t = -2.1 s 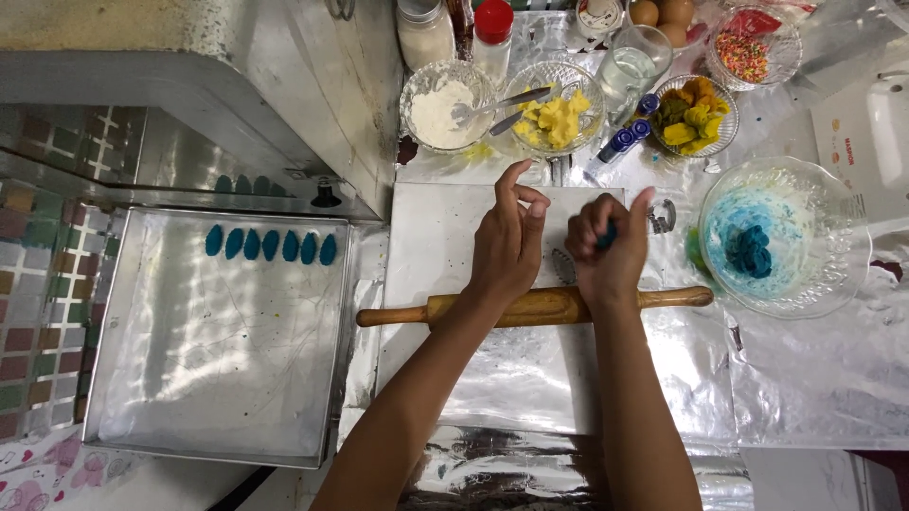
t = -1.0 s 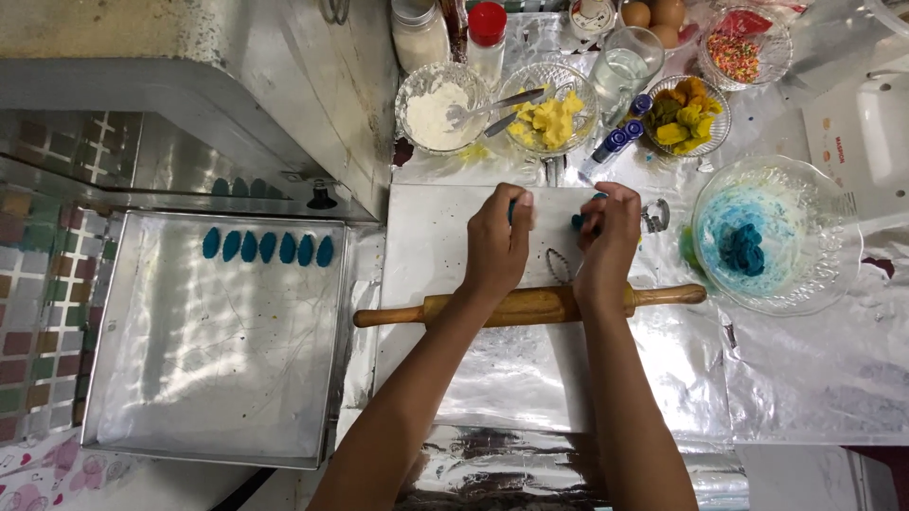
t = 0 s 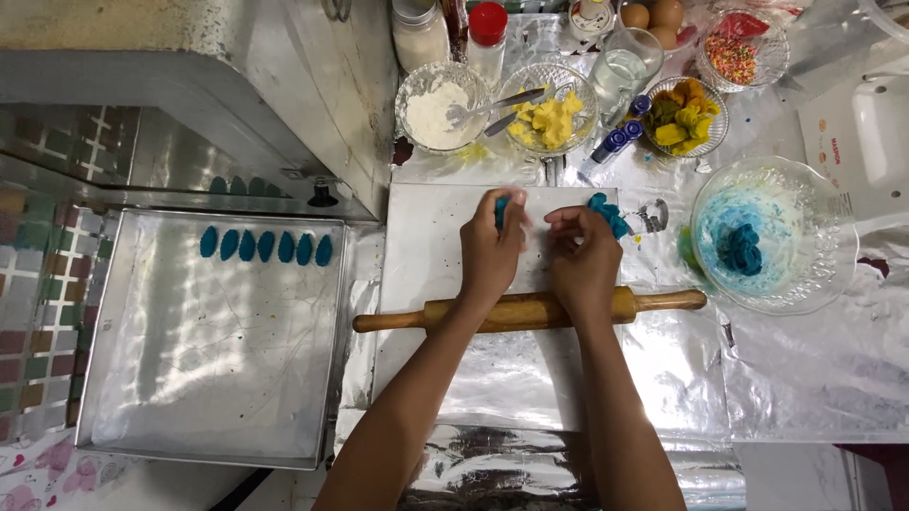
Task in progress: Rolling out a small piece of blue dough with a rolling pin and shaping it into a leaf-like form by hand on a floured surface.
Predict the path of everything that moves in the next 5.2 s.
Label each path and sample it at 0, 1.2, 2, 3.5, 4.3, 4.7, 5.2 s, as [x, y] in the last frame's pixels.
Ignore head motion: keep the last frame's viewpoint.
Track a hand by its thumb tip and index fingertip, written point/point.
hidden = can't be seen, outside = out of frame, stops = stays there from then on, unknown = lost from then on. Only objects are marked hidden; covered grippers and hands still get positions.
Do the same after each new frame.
small piece of blue dough: [501, 212] [510, 214] hidden [604, 239] [587, 212] [594, 236] [583, 224]
leaf-shaped metal cookie cutter: [565, 241] [549, 237] hidden [565, 206] stops
left hand: [519, 196]/[523, 197] [522, 212]/[518, 203] [580, 240]/[576, 196] [521, 211]/[518, 174] stops
right hand: [564, 246]/[550, 224] [540, 232]/[537, 227] [581, 197]/[530, 195] [641, 192]/[586, 234] [572, 201]/[580, 185] [614, 190]/[590, 224] [652, 206]/[628, 254]

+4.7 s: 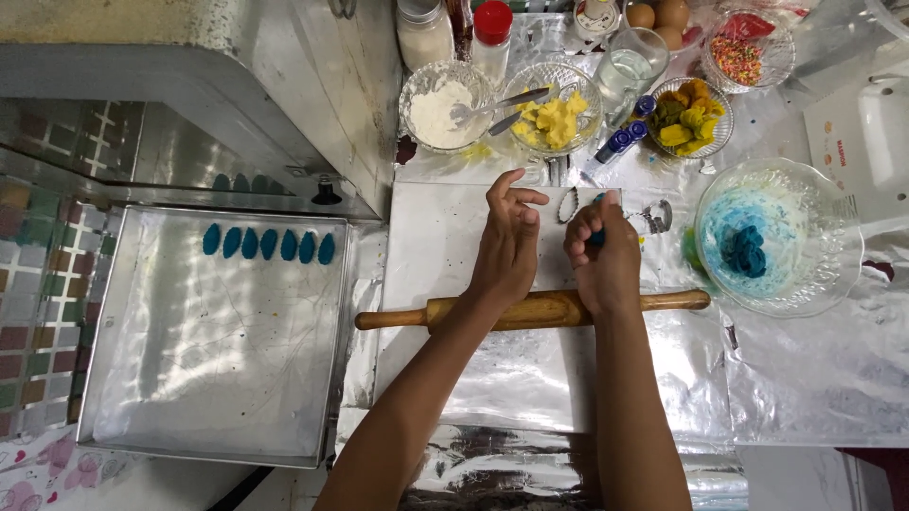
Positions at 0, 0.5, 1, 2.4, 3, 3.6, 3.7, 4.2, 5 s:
small piece of blue dough: [596, 236] [585, 224] [574, 213] [568, 213] [579, 213] [590, 214] [601, 231] [599, 225] [596, 217]
right hand: [616, 190]/[592, 224] [655, 206]/[630, 255] [579, 210]/[574, 178] [578, 200]/[564, 181] [668, 206]/[623, 257] [606, 196]/[584, 183] [629, 193]/[589, 192] [662, 217]/[636, 263] [611, 202]/[597, 187]

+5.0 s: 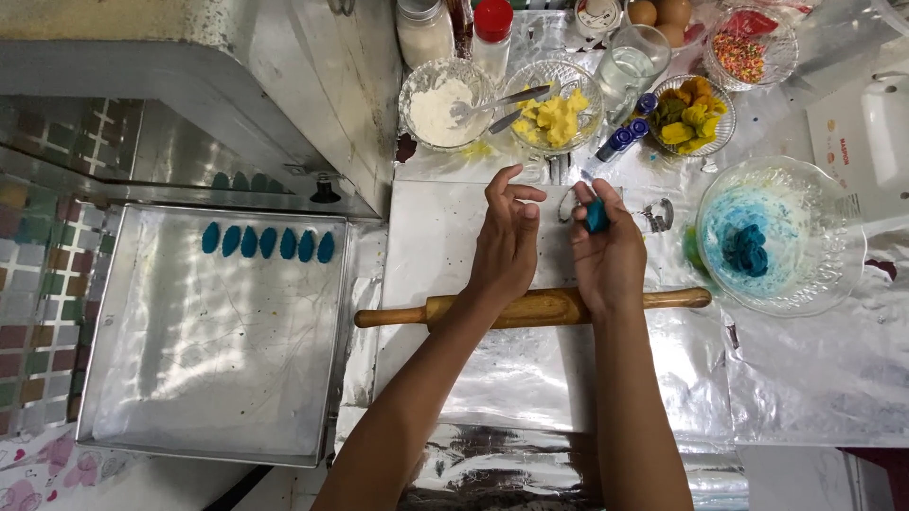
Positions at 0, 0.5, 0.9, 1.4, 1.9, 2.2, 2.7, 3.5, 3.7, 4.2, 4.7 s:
small piece of blue dough: [596, 216] [588, 227] [624, 246] [559, 219] [589, 228] [587, 224] [585, 216] [599, 237] [581, 227] [565, 216] [541, 209]
left hand: [528, 204]/[521, 170] [528, 205]/[521, 170] [527, 203]/[520, 169] [530, 203]/[523, 168] [526, 203]/[517, 170] [526, 204]/[518, 169] [524, 201]/[513, 168] [527, 203]/[519, 169] [574, 224]/[579, 203] [562, 220]/[570, 201] [540, 203]/[546, 210]
right hand: [612, 200]/[598, 185] [589, 199]/[594, 177] [678, 213]/[635, 246] [563, 226]/[567, 197] [611, 191]/[577, 213] [649, 206]/[619, 254] [600, 194]/[580, 169] [659, 201]/[608, 201] [665, 212]/[606, 197] [625, 201]/[569, 187] [547, 206]/[535, 186]

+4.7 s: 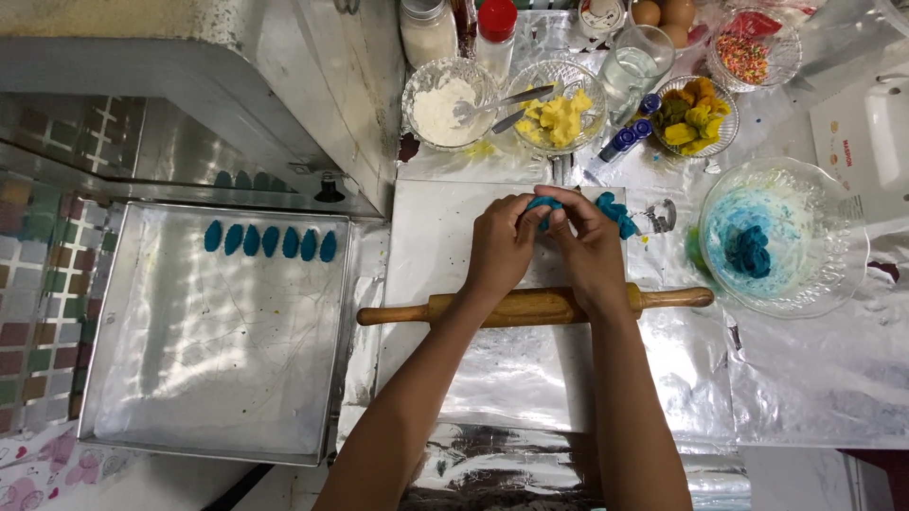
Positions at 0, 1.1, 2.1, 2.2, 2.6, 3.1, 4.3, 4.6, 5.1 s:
left hand: [543, 202]/[548, 210] [555, 216]/[555, 200] [537, 194]/[535, 189] [538, 193]/[537, 189] [532, 193]/[544, 173] [541, 202]/[548, 200] [548, 204]/[550, 181] [545, 201]/[534, 188] [545, 201]/[544, 188]
right hand: [550, 205]/[538, 185] [571, 198]/[563, 188] [542, 213]/[552, 203] [549, 205]/[554, 194] [561, 207]/[556, 191] [545, 220]/[542, 218] [560, 203]/[568, 192] [556, 198]/[560, 201] [555, 205]/[554, 193]

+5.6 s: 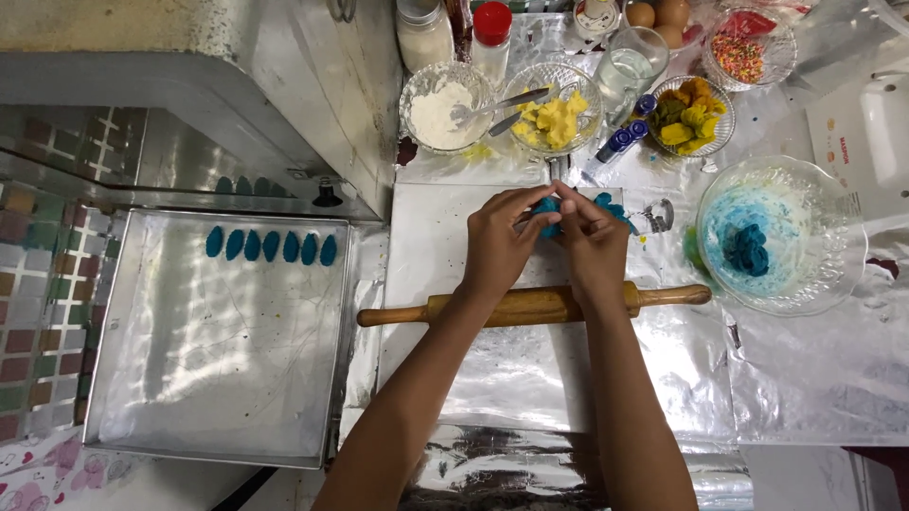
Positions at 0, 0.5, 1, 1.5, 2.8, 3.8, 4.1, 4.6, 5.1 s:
small piece of blue dough: [547, 216] [530, 208] [545, 215] [591, 215] [608, 235] [582, 216] [597, 229] [584, 210] [570, 192]
left hand: [553, 210]/[551, 184] [525, 195]/[526, 193] [539, 204]/[545, 189] [556, 214]/[568, 207] [527, 196]/[528, 178] [526, 195]/[520, 170] stops
right hand: [561, 198]/[556, 178] [532, 207]/[539, 189] [550, 210]/[550, 195] [590, 193]/[557, 183] [665, 197]/[601, 234] [605, 191]/[575, 173] [637, 189]/[591, 201] [646, 207]/[617, 251] [577, 197]/[569, 170]

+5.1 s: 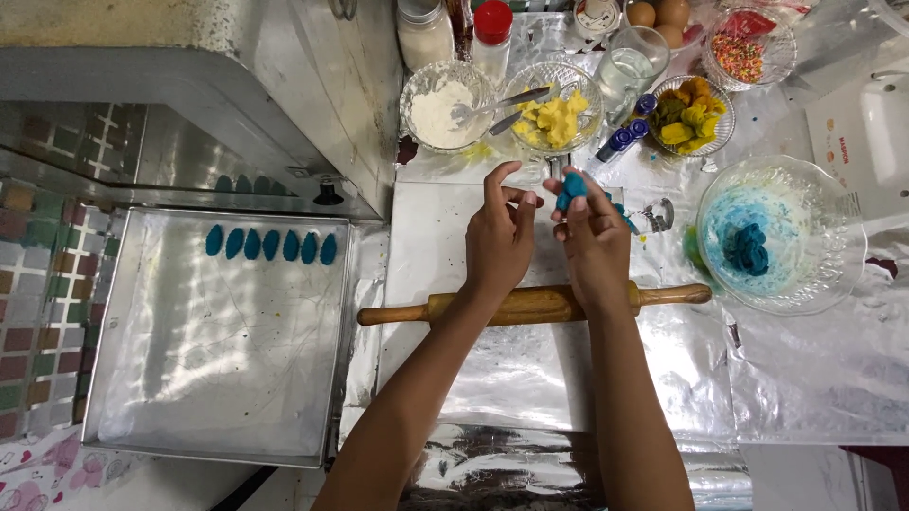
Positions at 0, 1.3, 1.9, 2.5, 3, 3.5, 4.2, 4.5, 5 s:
small piece of blue dough: [571, 192] [590, 225] [599, 205] [626, 241] [592, 208] [604, 231] [581, 215] [604, 215] hidden
right hand: [578, 197]/[570, 169] [625, 197]/[582, 201] [590, 196]/[591, 168] [650, 208]/[619, 246] [621, 189]/[582, 181] [649, 190]/[601, 223] [604, 193]/[587, 168] [649, 190]/[584, 191] [644, 191]/[603, 250]

